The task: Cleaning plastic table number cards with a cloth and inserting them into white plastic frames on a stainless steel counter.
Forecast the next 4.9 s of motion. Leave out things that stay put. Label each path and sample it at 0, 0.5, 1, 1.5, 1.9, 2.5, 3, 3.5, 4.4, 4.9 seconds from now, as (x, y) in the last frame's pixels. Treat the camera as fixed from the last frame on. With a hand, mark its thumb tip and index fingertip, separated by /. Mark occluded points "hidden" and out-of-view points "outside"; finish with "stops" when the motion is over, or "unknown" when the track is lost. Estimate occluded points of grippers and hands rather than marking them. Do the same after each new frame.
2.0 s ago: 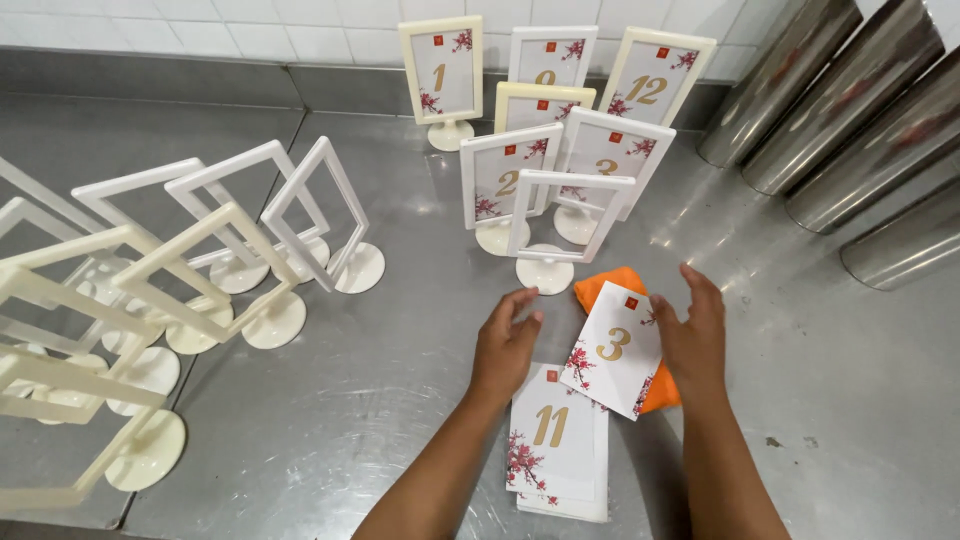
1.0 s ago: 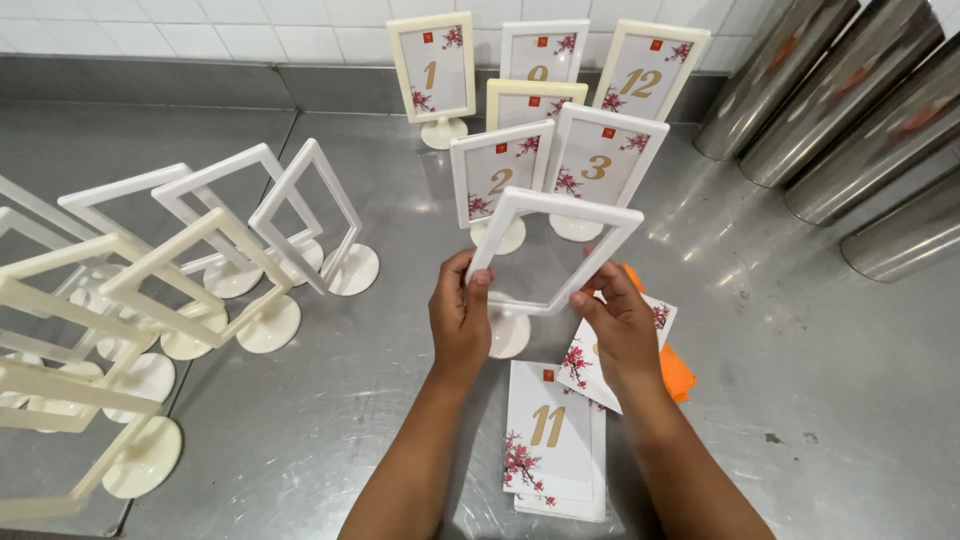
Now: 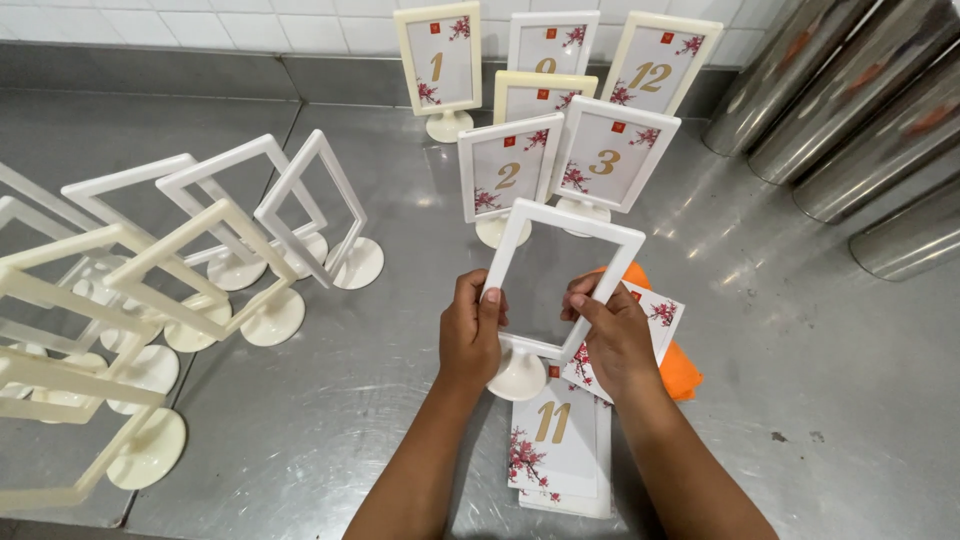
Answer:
white plastic frame stand: (559, 282) (565, 290) (535, 279) (539, 295) (554, 309) (563, 316) (564, 290) (561, 240) stops
number 3 card: (618, 345) (618, 345) (618, 341) (742, 219) (686, 228) (616, 272) (583, 258) (563, 219) (558, 245) (556, 246)
left hand: (488, 291)/(499, 285) (516, 303)/(506, 289) (490, 285)/(484, 278) (495, 291)/(491, 290) (512, 304)/(507, 301) (521, 313)/(519, 302) (515, 298)/(507, 285) (526, 245)/(528, 223) (526, 274)/(520, 258) (529, 273)/(518, 263)
right hand: (571, 295)/(577, 291) (584, 293)/(593, 287) (654, 320)/(660, 295) (781, 247)/(806, 236) (741, 242)/(760, 225) (672, 265)/(686, 228) (619, 281)/(634, 239) (586, 238)/(596, 209) (578, 272)/(588, 252) (568, 277)/(583, 259)

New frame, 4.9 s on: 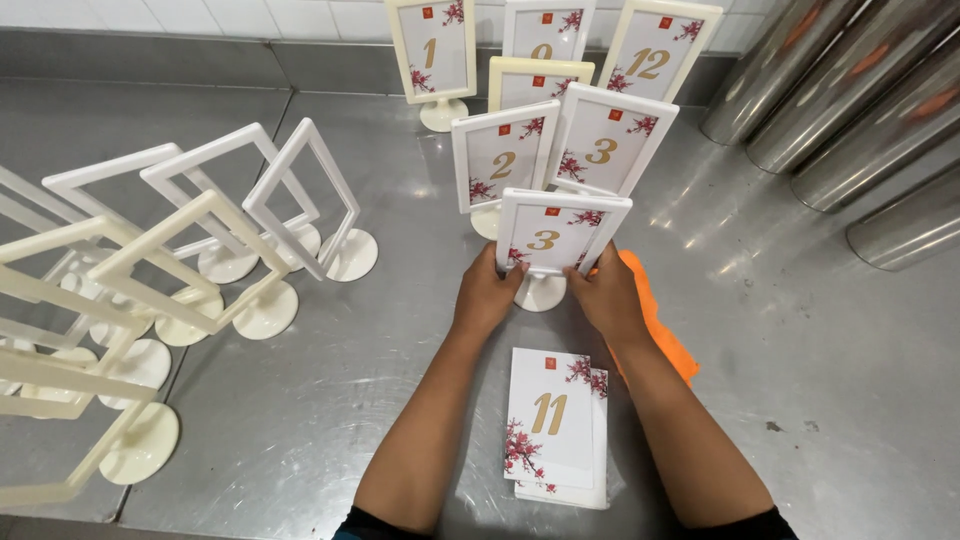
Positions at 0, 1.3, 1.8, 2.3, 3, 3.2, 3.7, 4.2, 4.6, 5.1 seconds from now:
white plastic frame stand: (557, 234) (566, 197) stops
number 3 card: (552, 237) (561, 201) stops
orange cloth: (643, 315) (643, 315) (643, 315) (665, 322) (617, 327) (535, 332) (521, 328) (536, 319) (576, 291) (551, 301)
clear plastic sheet: hidden (554, 413) (548, 304) (553, 328) (550, 327) (545, 321) (558, 323) (557, 323) (552, 308) (533, 307)
left hand: (525, 265)/(514, 254) (524, 356)/(518, 336) (496, 290)/(515, 293) (486, 294)/(545, 275) (501, 319)/(540, 272) (484, 302)/(545, 274) (506, 307)/(576, 297) (501, 302)/(564, 300) (504, 296)/(553, 277) (486, 291)/(538, 267)
right hand: (564, 268)/(580, 250) (565, 388)/(564, 333) (594, 330)/(600, 280) (599, 325)/(599, 291) (613, 346)/(610, 287) (536, 374)/(501, 350) (545, 361)/(510, 347) (573, 363)/(543, 323) (601, 347)/(574, 296) (587, 354)/(556, 309)

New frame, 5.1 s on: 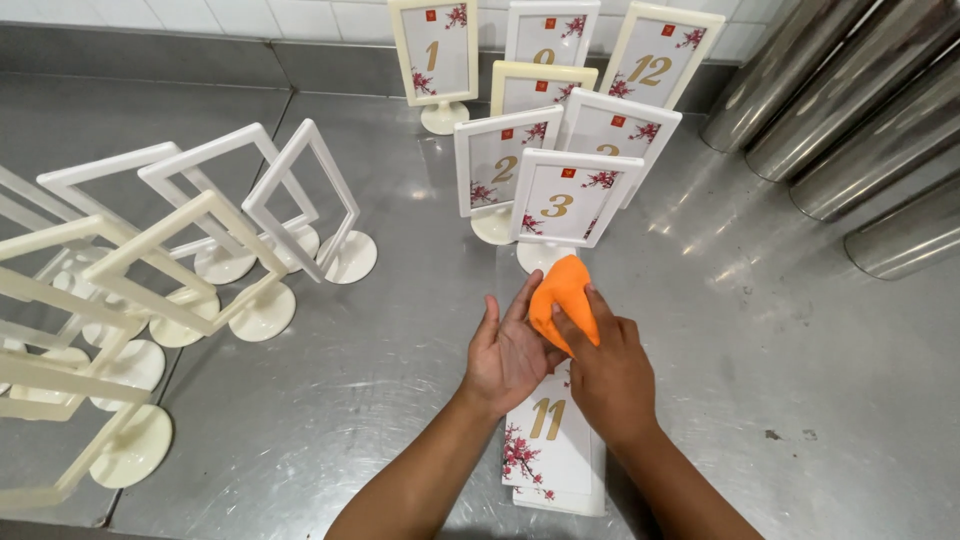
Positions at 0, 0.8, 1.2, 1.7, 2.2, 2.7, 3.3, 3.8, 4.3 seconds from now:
orange cloth: (562, 303) (506, 355) (494, 376) (498, 369) (509, 352) (538, 324) (519, 340) (516, 335) (510, 346)
clear plastic sheet: (537, 309) (512, 310) (505, 311) (520, 316) (537, 323) (553, 322) (551, 318) (544, 313) (531, 311)
left hand: (490, 293)/(543, 270) (456, 287)/(505, 256) (450, 286)/(497, 255) (469, 291)/(522, 263) (473, 296)/(547, 274) (501, 303)/(570, 293) (500, 298)/(559, 283) (480, 297)/(545, 273) (481, 292)/(536, 270)
right hand: (590, 358)/(560, 312) (551, 386)/(503, 368) (548, 405)/(491, 395) (544, 400)/(493, 387) (540, 385)/(498, 367) (567, 362)/(528, 335) (549, 376)/(516, 351) (547, 373)/(512, 352) (547, 383)/(509, 360)

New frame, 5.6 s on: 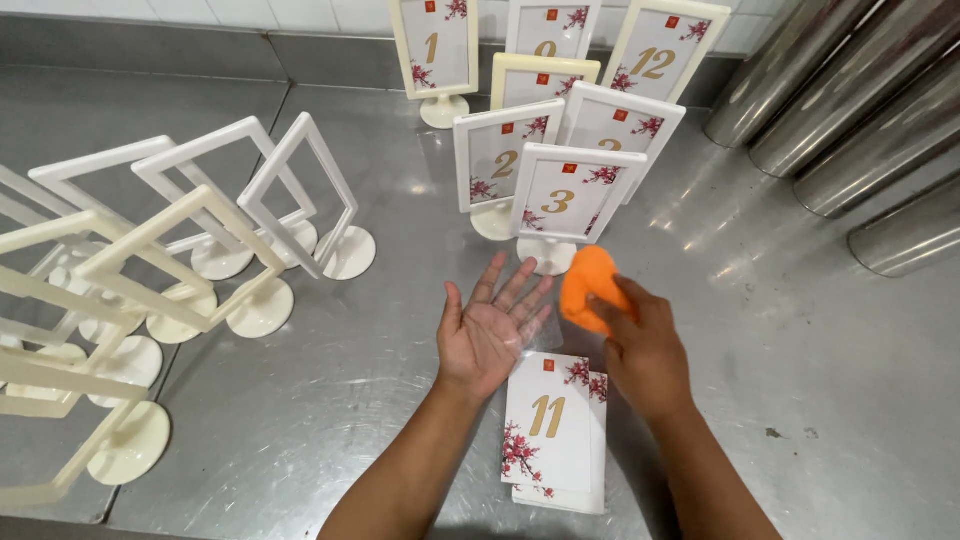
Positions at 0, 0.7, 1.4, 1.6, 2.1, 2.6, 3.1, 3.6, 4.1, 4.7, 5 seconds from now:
orange cloth: (594, 291) (643, 331) (643, 331) (639, 321) (641, 314) (569, 308) (566, 313) (532, 339) (530, 337) (514, 341) (570, 308)
clear plastic sheet: (510, 310) (529, 319) (535, 309) (521, 304) (533, 313) (559, 317) (566, 324) (559, 316) (547, 309) (535, 308) (539, 306)
left hand: (445, 282)/(503, 253) (501, 299)/(524, 268) (490, 293)/(566, 289) (465, 291)/(543, 278) (476, 296)/(544, 273) (509, 302)/(569, 291) (521, 311)/(579, 309) (497, 299)/(568, 287) (490, 294)/(551, 277) (477, 291)/(542, 266) (482, 294)/(547, 273)
right hand: (619, 337)/(595, 301) (554, 359)/(575, 352) (514, 391)/(521, 348) (592, 325)/(589, 301) (645, 302)/(666, 259) (587, 340)/(558, 309) (580, 340)/(554, 315) (561, 368)/(523, 351) (552, 370)/(522, 347) (528, 388)/(503, 358) (584, 342)/(564, 307)

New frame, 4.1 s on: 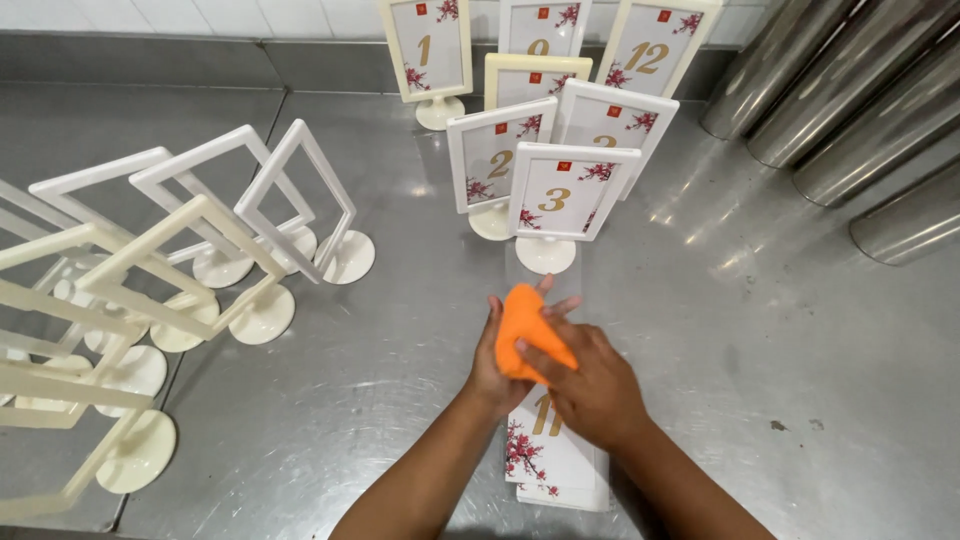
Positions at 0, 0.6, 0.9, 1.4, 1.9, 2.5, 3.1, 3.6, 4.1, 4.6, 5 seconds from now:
orange cloth: (528, 336) (510, 340) (566, 305) (551, 311) (528, 328) (557, 310) (583, 301) (589, 295) (584, 293) (556, 303) (507, 338)
clear plastic sheet: (545, 307) (532, 307) (537, 305) (529, 305) (523, 302) (532, 305) (561, 309) (568, 311) (568, 315) (553, 309) (536, 305)
left hand: (487, 294)/(548, 275) (474, 292)/(538, 265) (479, 294)/(544, 271) (478, 291)/(535, 267) (456, 293)/(512, 267) (474, 287)/(546, 272) (492, 299)/(562, 291) (502, 299)/(575, 302) (502, 307)/(581, 307) (499, 302)/(559, 280) (483, 291)/(556, 278)
right hand: (552, 368)/(521, 346) (528, 387)/(502, 357) (583, 339)/(561, 305) (579, 339)/(549, 313) (560, 348)/(531, 334) (597, 344)/(560, 311) (602, 340)/(589, 290) (606, 329)/(593, 290) (603, 324)/(589, 293) (585, 347)/(559, 309) (548, 370)/(507, 351)

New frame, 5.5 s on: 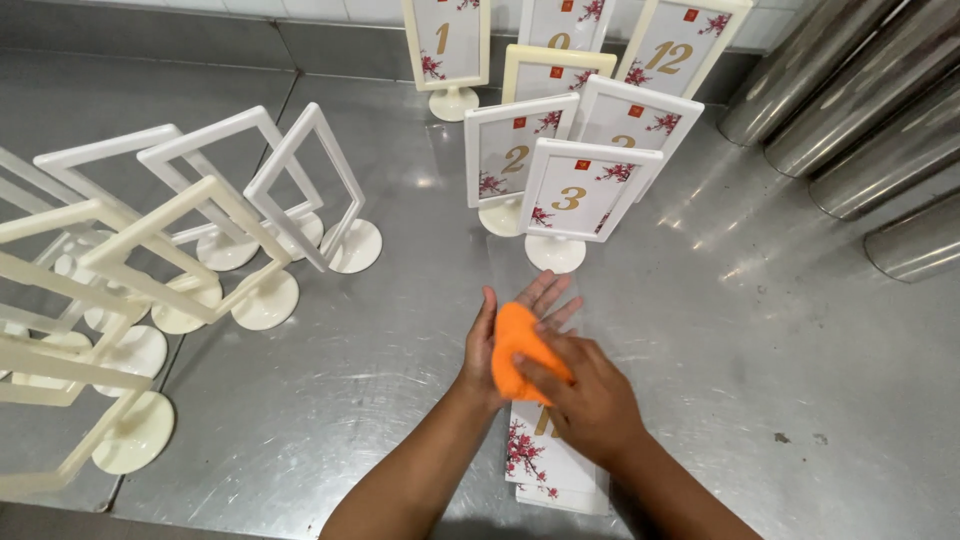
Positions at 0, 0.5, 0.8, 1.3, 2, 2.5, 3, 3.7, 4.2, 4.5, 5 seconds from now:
white plastic frame stand: (582, 191) (582, 191) (582, 191) (582, 191) (583, 197) (550, 260) (558, 281) (534, 274) (545, 300) (553, 309) (556, 315)
number 3 card: (576, 195) (576, 195) (576, 195) (576, 195) (578, 200) (545, 265) (564, 265) (541, 248) (567, 266) (576, 276) (582, 289)
orange cloth: (525, 353) (640, 312) (677, 347) stops
clear plastic sheet: (537, 303) (522, 304) (578, 336) (647, 336) (651, 343) (651, 343) (651, 343) (651, 343) (774, 217) (719, 235) (683, 252)
left hand: (484, 283)/(551, 271) (508, 296)/(528, 260) (547, 346)/(580, 319) (550, 331)/(557, 313) (536, 227)/(523, 195) (480, 271)/(486, 256) (500, 280)/(506, 272) (481, 282)/(487, 265) (501, 294)/(505, 293) (509, 299)/(512, 295) (511, 306)/(518, 299)
right hand: (551, 377)/(513, 357) (608, 331)/(623, 289) (650, 310)/(648, 266) (669, 324)/(683, 282) (620, 256)/(640, 199) (565, 294)/(578, 250) (562, 283)/(569, 267) (682, 320)/(678, 291) (786, 244)/(822, 223) (752, 238)/(785, 213) (724, 254)/(746, 202)

